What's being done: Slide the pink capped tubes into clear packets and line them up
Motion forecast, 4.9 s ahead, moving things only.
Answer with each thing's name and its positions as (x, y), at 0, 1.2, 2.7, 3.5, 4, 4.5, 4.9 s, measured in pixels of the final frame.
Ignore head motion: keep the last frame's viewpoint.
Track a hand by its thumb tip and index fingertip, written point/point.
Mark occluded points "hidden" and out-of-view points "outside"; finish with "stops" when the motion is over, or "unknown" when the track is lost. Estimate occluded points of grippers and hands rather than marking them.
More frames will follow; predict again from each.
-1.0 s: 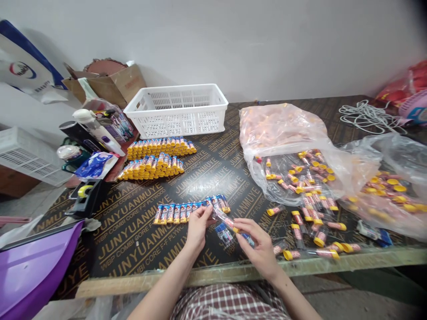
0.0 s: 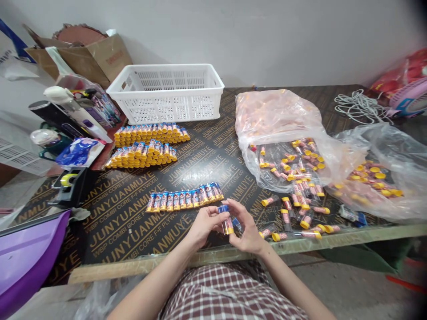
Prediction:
pink tube with yellow cap: (227, 222) (193, 193) hidden hidden hidden hidden hidden
clear packet with blue top: (225, 218) (192, 191) hidden hidden hidden hidden hidden
pink tube with yellow cap: (270, 201) (270, 201) (248, 202) (230, 202) (222, 212) (227, 222) (226, 222)
clear packet with blue top: (217, 221) (217, 221) (218, 228) (211, 194) (216, 203) (226, 218) (225, 219)
left hand: (230, 214)/(228, 216) (204, 191)/(195, 187) (211, 221)/(215, 223) (205, 190)/(204, 196) (219, 201)/(216, 196) (232, 218)/(231, 215) (232, 218)/(231, 213)
right hand: (232, 233)/(228, 202) (243, 211)/(250, 187) (250, 205)/(248, 200) (238, 215)/(235, 207) (233, 219)/(227, 205) (232, 232)/(225, 202) (231, 232)/(227, 201)

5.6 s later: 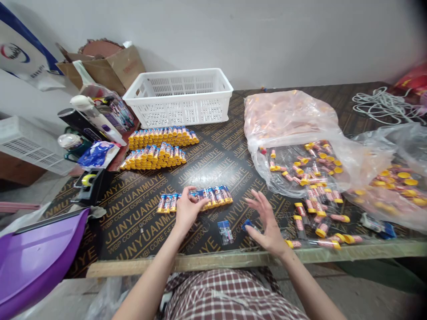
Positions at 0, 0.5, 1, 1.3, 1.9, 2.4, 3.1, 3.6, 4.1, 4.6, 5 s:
pink tube with yellow cap: (300, 225) (299, 221) (297, 219) (284, 213) (237, 211) (231, 215) (237, 229) (236, 229) (197, 199) hidden hidden
clear packet with blue top: (225, 233) (225, 233) (235, 227) (237, 224) (219, 199) (226, 204) (239, 225) (237, 225) (195, 196) hidden hidden
left hand: (211, 200)/(200, 191) (219, 213)/(214, 212) (230, 223)/(222, 220) (233, 218)/(228, 217) (210, 193)/(210, 198) (224, 202)/(217, 198) (240, 222)/(236, 222) (239, 221)/(234, 222) (209, 199)/(200, 196) (224, 210)/(218, 211) (246, 224)/(239, 222)
right hand: (247, 224)/(257, 194) (282, 209)/(281, 200) (293, 220)/(296, 212) (280, 212)/(282, 200) (245, 225)/(240, 213) (242, 227)/(232, 216) (241, 241)/(237, 207) (240, 240)/(238, 206) (249, 223)/(260, 194) (281, 205)/(286, 194) (294, 205)/(296, 198)

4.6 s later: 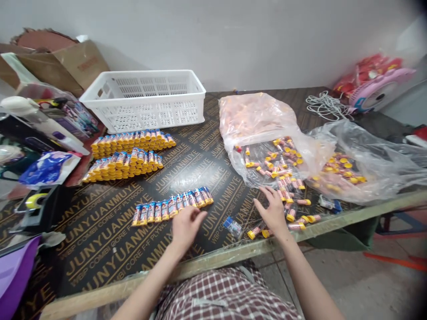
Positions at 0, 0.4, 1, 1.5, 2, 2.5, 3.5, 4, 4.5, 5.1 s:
pink tube with yellow cap: (270, 199) (270, 198) (259, 197) (232, 200) (220, 206) (212, 211) (218, 227) (217, 228) (216, 228) (212, 227)
clear packet with blue top: (233, 227) (233, 227) (230, 220) (202, 203) (198, 201) (200, 205) (215, 225) (213, 225) (212, 224) (205, 224)
left hand: (205, 212)/(199, 213) (228, 222)/(221, 221) (225, 221)/(221, 222) (205, 201)/(204, 202) (197, 198)/(198, 203) (200, 199)/(200, 202) (222, 220)/(218, 222) (221, 221)/(219, 221) (220, 221)/(219, 222) (218, 219)/(215, 223)
right hand: (256, 199)/(259, 187) (268, 197)/(269, 190) (257, 198)/(255, 190) (240, 209)/(238, 200) (230, 218)/(225, 208) (224, 222)/(219, 214) (225, 239)/(217, 206) (225, 239)/(218, 206) (225, 240)/(218, 205) (219, 238)/(214, 204)

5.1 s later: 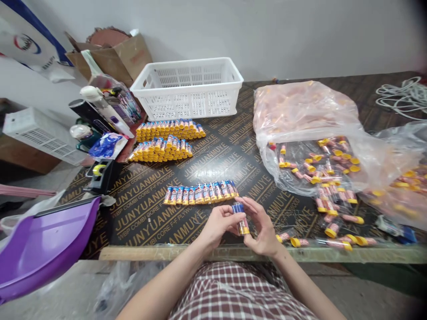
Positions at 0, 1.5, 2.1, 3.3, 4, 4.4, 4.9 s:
stack of clear blue-topped packets: (396, 230) (398, 220) (295, 223) (305, 237) (268, 228) (267, 233) (267, 233)
pink tube with yellow cap: (283, 238) (283, 238) (283, 238) hidden (282, 237) (289, 223) (280, 220)
left hand: (247, 215)/(242, 218) (270, 228)/(264, 228) (285, 204)/(289, 213) (305, 246)/(301, 229) (261, 220)/(260, 219) (263, 224)/(260, 217) (258, 227)/(255, 227)
right hand: (245, 233)/(244, 199) (380, 224)/(380, 209) (286, 217)/(284, 220) (292, 222)/(285, 203) (284, 237)/(280, 232) (285, 226)/(282, 220) (277, 221)/(272, 217)

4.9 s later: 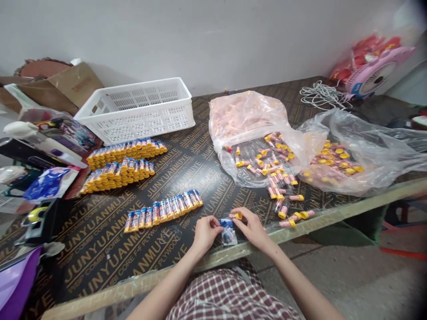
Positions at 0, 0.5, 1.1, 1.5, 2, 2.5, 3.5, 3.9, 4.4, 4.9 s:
pink tube with yellow cap: (236, 216) (233, 203) (218, 209) (213, 218) (216, 229) (215, 229) (140, 213) hidden hidden hidden
clear packet with blue top: (227, 227) (213, 206) (202, 203) (211, 212) (216, 224) (216, 224) (141, 211) hidden hidden hidden
pink tube with yellow cap: hidden hidden hidden hidden hidden hidden (274, 186) (273, 184) (235, 221) (224, 215)
clear packet with blue top: hidden hidden hidden hidden hidden hidden hidden hidden (226, 228) (210, 230)
left hand: (223, 229)/(220, 229) (211, 203)/(207, 203) (198, 196)/(198, 202) (212, 207)/(211, 207) (219, 219)/(218, 219) (219, 219)/(218, 219) (152, 204)/(146, 207) (227, 226)/(226, 222) (225, 230)/(221, 227) (207, 229)/(206, 231)
right hand: (235, 218)/(232, 215) (240, 210)/(238, 202) (229, 222)/(224, 212) (225, 225)/(220, 205) (226, 237)/(216, 208) (226, 238)/(217, 206) (267, 184)/(273, 181) (266, 186)/(269, 177) (233, 222)/(230, 221) (221, 217)/(218, 209)

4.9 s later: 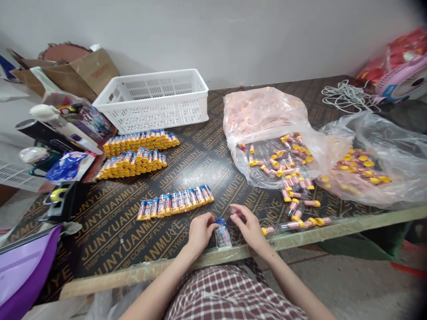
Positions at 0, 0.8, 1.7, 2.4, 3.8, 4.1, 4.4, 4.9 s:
pink tube with yellow cap: (237, 213) (235, 209) (226, 221) (228, 227) hidden hidden hidden hidden
clear packet with blue top: (221, 227) (214, 203) (223, 216) (226, 223) hidden hidden hidden hidden
pink tube with yellow cap: (268, 230) (268, 230) (268, 230) (268, 230) (266, 232) (255, 220) (242, 216) (238, 208)
clear packet with blue top: hidden hidden hidden hidden hidden (222, 229) (222, 229) (215, 208)
left hand: (218, 225)/(216, 227) (209, 197)/(209, 200) (225, 211)/(225, 216) (229, 217)/(228, 222) (208, 215)/(206, 215) (220, 225)/(217, 226) (218, 224)/(218, 224) (216, 208)/(207, 203)
right hand: (234, 215)/(230, 207) (242, 218)/(239, 210) (233, 229)/(229, 202) (233, 238)/(227, 204) (270, 233)/(258, 226) (255, 224)/(246, 214) (246, 217)/(239, 210) (247, 217)/(244, 209)

